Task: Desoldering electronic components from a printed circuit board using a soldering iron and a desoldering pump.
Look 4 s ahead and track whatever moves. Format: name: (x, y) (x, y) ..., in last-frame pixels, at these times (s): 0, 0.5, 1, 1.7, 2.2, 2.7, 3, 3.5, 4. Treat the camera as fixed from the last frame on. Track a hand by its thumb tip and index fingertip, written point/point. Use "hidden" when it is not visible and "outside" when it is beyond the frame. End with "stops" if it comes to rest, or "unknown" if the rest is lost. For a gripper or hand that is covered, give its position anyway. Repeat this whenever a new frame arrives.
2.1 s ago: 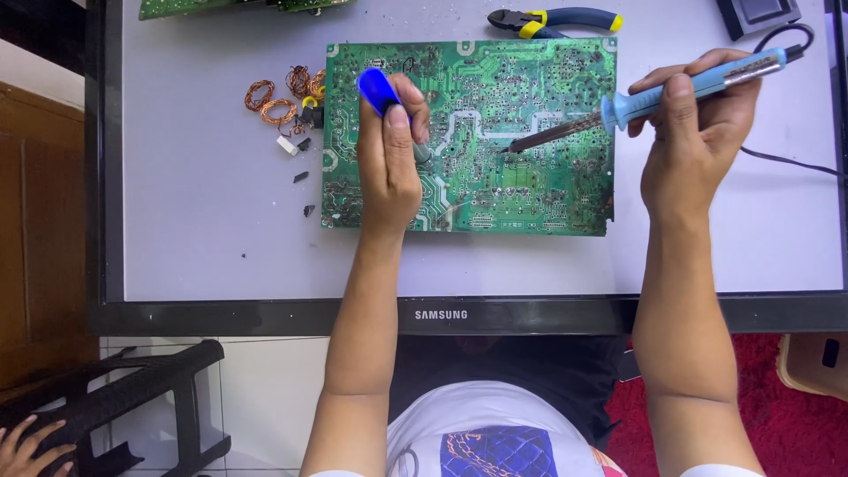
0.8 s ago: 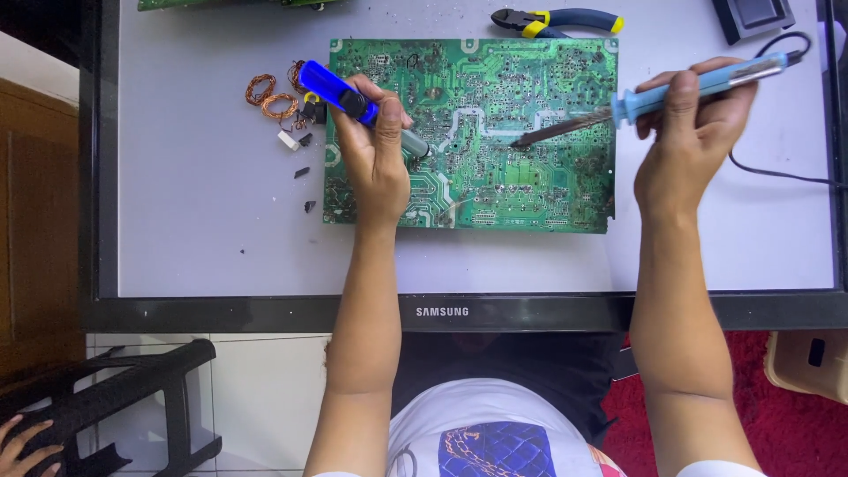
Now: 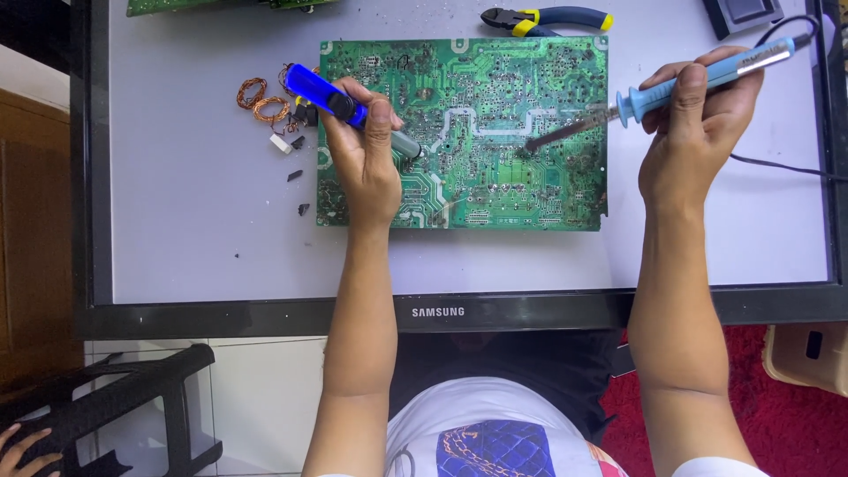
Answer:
light blue soldering iron: (662, 95) (644, 113) (641, 113) (628, 143) (635, 133) (638, 118) (630, 111) (639, 92) (626, 90)
right hand: (697, 63)/(703, 70) (668, 98)/(686, 90) (665, 98)/(679, 89) (627, 131)/(662, 125) (645, 112)/(687, 109) (650, 97)/(683, 92) (654, 83)/(676, 83) (666, 61)/(677, 63) (615, 83)/(641, 65)

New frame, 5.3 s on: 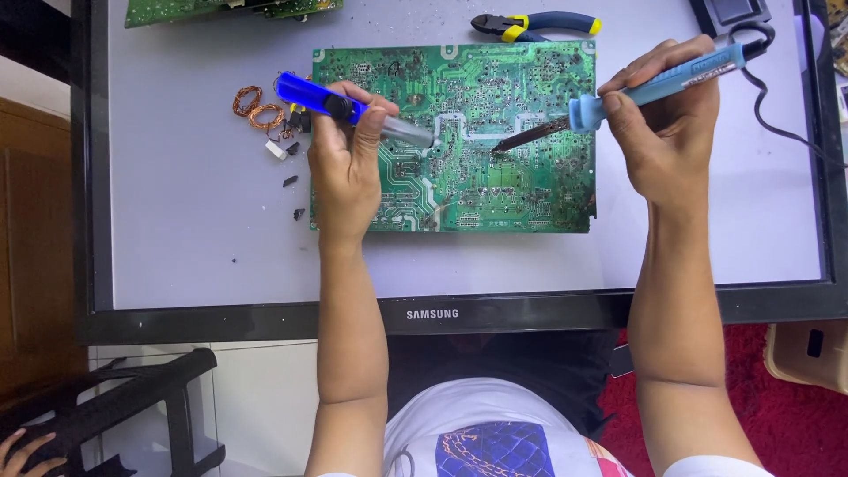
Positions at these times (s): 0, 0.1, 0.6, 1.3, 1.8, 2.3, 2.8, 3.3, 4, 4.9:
light blue soldering iron: (620, 102) (620, 104) (655, 95) (628, 97) (638, 99) (639, 96) (647, 101) (656, 98) (616, 124) (612, 126)
blue desoldering pump: (355, 113) (373, 113) (452, 117) (360, 127) (363, 152) (363, 132) (350, 126) (347, 126) stops
left hand: (374, 108)/(370, 101) (390, 112)/(388, 96) (475, 122)/(466, 104) (371, 117)/(374, 114) (312, 171)/(382, 161) (349, 125)/(385, 143) (333, 116)/(360, 121) (346, 120)/(360, 118) (356, 115)/(360, 112) (358, 118)/(360, 114)
right hand: (607, 89)/(642, 74) (608, 91)/(641, 80) (666, 67)/(690, 62) (640, 67)/(675, 62) (653, 69)/(685, 66) (652, 67)/(683, 64) (655, 75)/(692, 65) (674, 66)/(707, 59) (623, 92)/(656, 86) (624, 99)/(654, 92)

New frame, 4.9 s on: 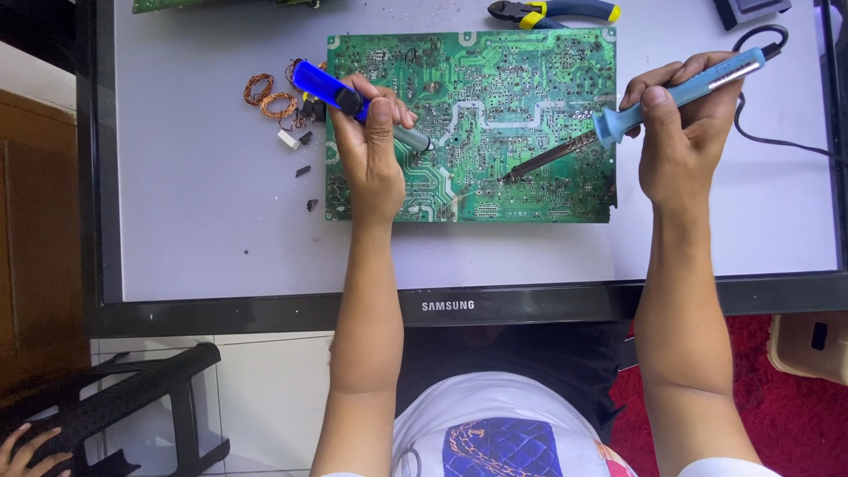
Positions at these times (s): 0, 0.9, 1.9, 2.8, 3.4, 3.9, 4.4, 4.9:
light blue soldering iron: (636, 114) (628, 108) (628, 105) (615, 105) (624, 106) (641, 103) (635, 106) (644, 106)
right hand: (649, 86)/(681, 78) (647, 77)/(674, 69) (652, 73)/(671, 67) (640, 67)/(655, 69) (645, 69)/(662, 67) (668, 68)/(683, 65) (661, 70)/(676, 66) (669, 72)/(686, 64)

